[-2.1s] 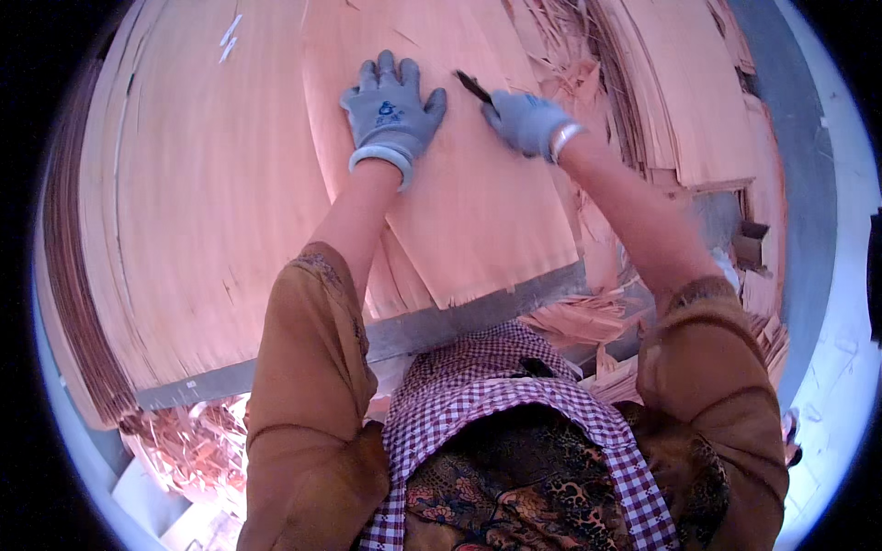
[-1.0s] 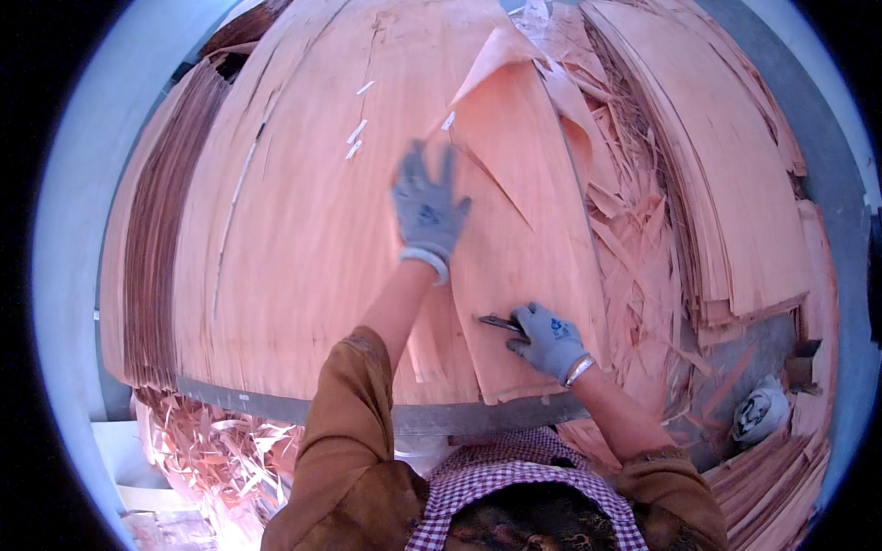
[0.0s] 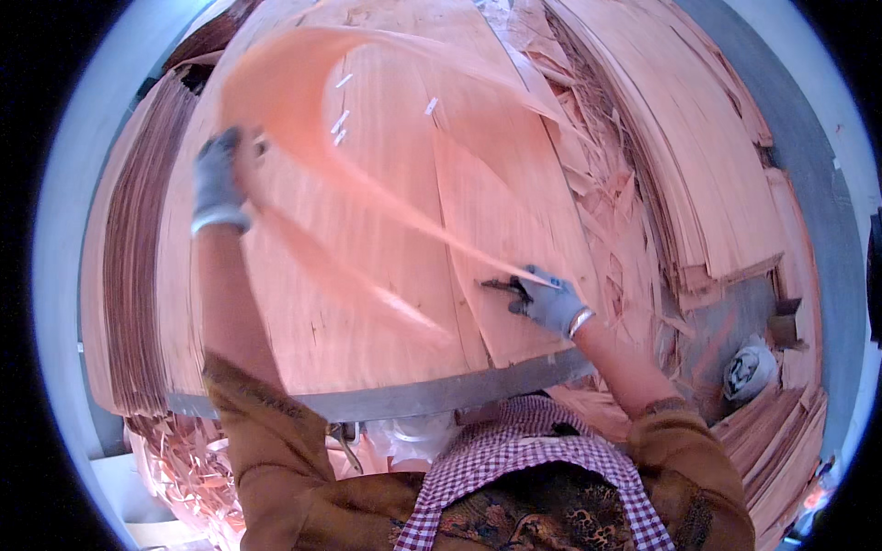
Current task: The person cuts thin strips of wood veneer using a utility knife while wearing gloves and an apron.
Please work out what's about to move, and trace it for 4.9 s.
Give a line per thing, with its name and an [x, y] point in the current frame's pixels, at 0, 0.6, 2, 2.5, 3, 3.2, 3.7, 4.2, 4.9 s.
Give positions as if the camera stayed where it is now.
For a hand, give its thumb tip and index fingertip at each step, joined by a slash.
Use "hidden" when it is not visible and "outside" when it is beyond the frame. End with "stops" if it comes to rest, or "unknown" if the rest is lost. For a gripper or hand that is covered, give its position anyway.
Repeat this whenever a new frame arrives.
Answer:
black utility knife: [504, 287] [530, 307] [639, 405] [697, 258] [536, 113] [454, 105] [442, 124] [614, 206] [541, 221]
long forked veneer sheet: [283, 96] [156, 270] [194, 231] stops
triangular veneer patch: [489, 241] [498, 269] [503, 282] [503, 282] [500, 267] [498, 258] stops
long white tape strip: hidden hidden hidden [679, 290] [530, 125] [449, 120] [483, 147] [598, 209] [578, 256]
left hand: [232, 129]/[248, 127] [170, 306]/[139, 287] [595, 417]/[604, 415] [479, 189]/[477, 174] [445, 158]/[431, 152] [442, 158]/[431, 150] [442, 162]/[433, 137] [436, 159]/[433, 134] [549, 262]/[542, 232]
right hand: [514, 304]/[518, 286] [534, 321]/[534, 301] [638, 421]/[628, 416] [694, 278]/[688, 276] [542, 130]/[542, 133] [460, 123]/[458, 123] [457, 140]/[461, 138] [616, 214]/[617, 210] [552, 236]/[554, 232]

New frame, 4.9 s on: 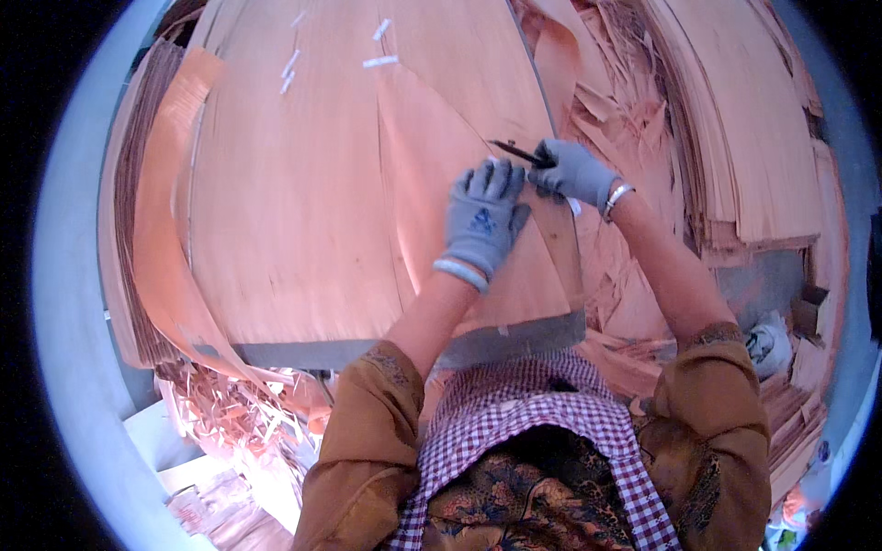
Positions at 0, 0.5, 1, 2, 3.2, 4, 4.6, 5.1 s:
black utility knife: [522, 154] [574, 250] [577, 266] [441, 191] [406, 285] [413, 262] [416, 202] [432, 71]
long white tape strip: [568, 201] [554, 269] [574, 280] [461, 243] [432, 302] [455, 288] [470, 248] [437, 95]
left hand: [524, 208]/[518, 170] [513, 202]/[516, 166] [548, 308]/[564, 272] [413, 279]/[384, 253] [421, 340]/[389, 322] [448, 333]/[424, 300] [423, 239]/[403, 207] [417, 238]/[404, 207]
right hand: [535, 174]/[539, 168] [571, 277]/[567, 269] [576, 284]/[587, 280] [437, 222]/[440, 222] [425, 304]/[422, 296] [417, 282]/[425, 282] [425, 228]/[437, 226] [442, 95]/[442, 93]

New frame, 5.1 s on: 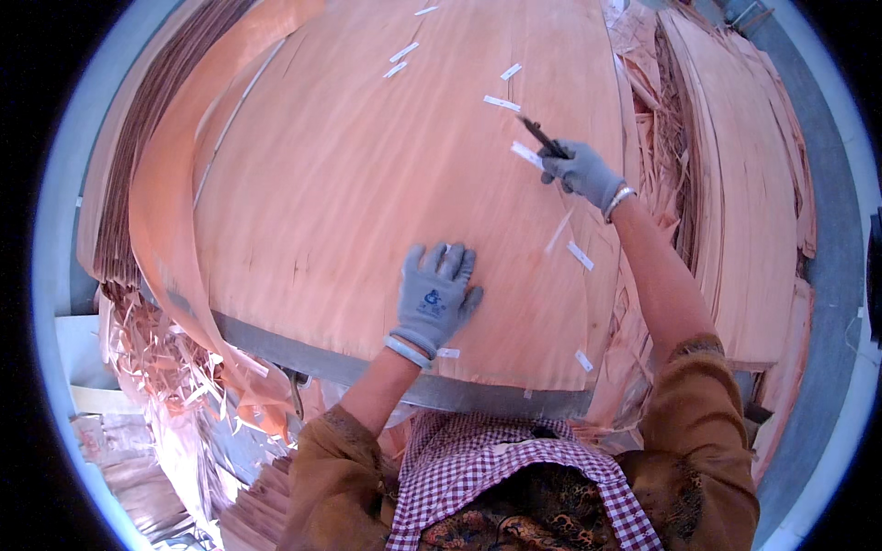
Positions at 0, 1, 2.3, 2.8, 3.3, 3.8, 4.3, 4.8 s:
black utility knife: [543, 139] [498, 147] [505, 415] [397, 463] [258, 459] [217, 425] [194, 342] [207, 342]
long white tape strip: [537, 163] [511, 188] [470, 441] [364, 491] [271, 443] [206, 393] [164, 350] [180, 336]
left hand: [473, 287]/[472, 253] [455, 189]/[445, 158] [410, 469]/[417, 456] [384, 484]/[388, 473] [257, 468]/[257, 466] [217, 436]/[215, 435] [171, 348]/[176, 342] [166, 237]/[160, 211]
right hand: [543, 165]/[541, 163] [498, 174]/[498, 174] [495, 433]/[492, 424] [402, 481]/[397, 471] [262, 473]/[263, 464] [219, 436]/[225, 434] [193, 359]/[200, 353] [203, 351]/[208, 349]

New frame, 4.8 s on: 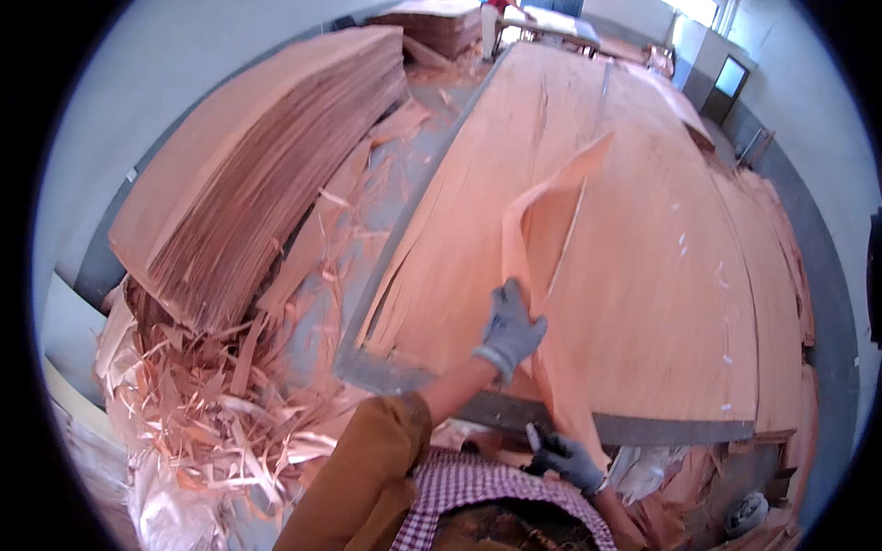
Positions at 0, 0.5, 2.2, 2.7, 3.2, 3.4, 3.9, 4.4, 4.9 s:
black utility knife: [550, 444] [514, 458] [528, 398] [566, 377] [551, 287] [597, 301] [533, 417] [569, 387] [535, 425]
long forked veneer sheet: [521, 262] [462, 221] [471, 236] [475, 238] [478, 242] [487, 247] [493, 248] [509, 199] [476, 255]
long white tape strip: [533, 438] [497, 450] [562, 426] stops
left hand: [544, 318]/[511, 281] [425, 223]/[430, 215] [412, 251]/[422, 246] [432, 286]/[426, 273] [428, 282]/[428, 253] [433, 282]/[435, 260] [471, 227]/[475, 212] [472, 198]/[482, 184] [418, 278]/[431, 266]
right hand: [540, 455]/[539, 452] [504, 470]/[503, 469] [507, 413]/[508, 403] [555, 388]/[560, 394] [559, 301]/[559, 297] [599, 313]/[599, 308] [528, 424]/[534, 424] [572, 395]/[556, 386] [522, 429]/[524, 417]

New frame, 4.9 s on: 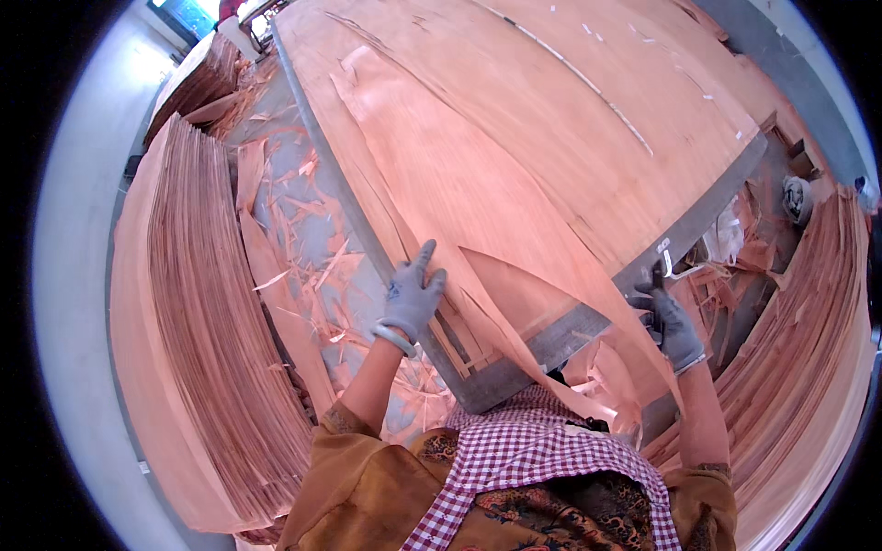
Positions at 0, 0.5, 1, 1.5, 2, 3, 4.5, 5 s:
black utility knife: [657, 282] [586, 341] [658, 317] [655, 301] [674, 326] [611, 288] [493, 149] [545, 241]
long forked veneer sheet: [455, 200] [459, 180] [492, 196] [513, 187] [522, 192] [488, 157] stops
left hand: [440, 274]/[435, 252] [507, 218]/[495, 185] [562, 226]/[558, 191] [553, 202]/[539, 167] [574, 233]/[568, 197] [603, 270]/[615, 252] [479, 162]/[478, 140] [515, 165]/[483, 138]
right hand: [655, 296]/[639, 284] [604, 346]/[601, 327] [652, 334]/[651, 316] [652, 321]/[652, 302] [670, 334]/[671, 325] [584, 319]/[591, 322] [503, 170]/[505, 172] [562, 267]/[570, 263]

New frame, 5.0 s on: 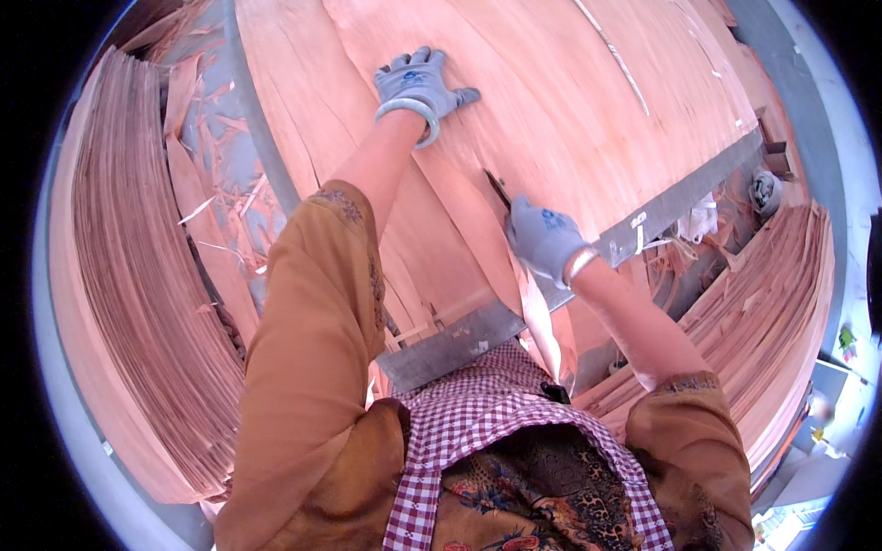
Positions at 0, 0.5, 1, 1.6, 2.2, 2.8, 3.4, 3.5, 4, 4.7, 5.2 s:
black utility knife: [499, 191] [573, 301] [461, 51] [489, 83] [594, 239] [529, 206] [525, 207] [526, 209] [526, 212] [533, 205] [663, 361]
long forked veneer sheet: [441, 90] [441, 90] [441, 90] [441, 90] [441, 90] [441, 90] [354, 43] [322, 42] [314, 33] stops
tapered veneer patch: hidden hidden [530, 185] [530, 185] [530, 185] [530, 185] [530, 185] [530, 185] [506, 159] [403, 219] [445, 218]
cracked veneer scrap: hidden hidden hidden hidden hidden hidden hidden hidden hidden [519, 166] [616, 318]
left hand: [474, 92]/[438, 54] [476, 95]/[438, 54] [471, 100]/[420, 54] [467, 98]/[422, 60] [471, 96]/[423, 55] [459, 89]/[416, 48] [341, 78]/[332, 84] [291, 66]/[285, 69] [444, 84]/[427, 85] [282, 130]/[292, 132] [333, 105]/[347, 99]
right hand: [516, 227]/[526, 221] [585, 320]/[590, 307] [478, 68]/[491, 82] [506, 103]/[514, 116] [597, 258]/[608, 262] [540, 222]/[532, 204] [546, 222]/[535, 202] [544, 223]/[532, 203] [542, 227]/[531, 205] [535, 218]/[554, 204] [652, 365]/[660, 360]

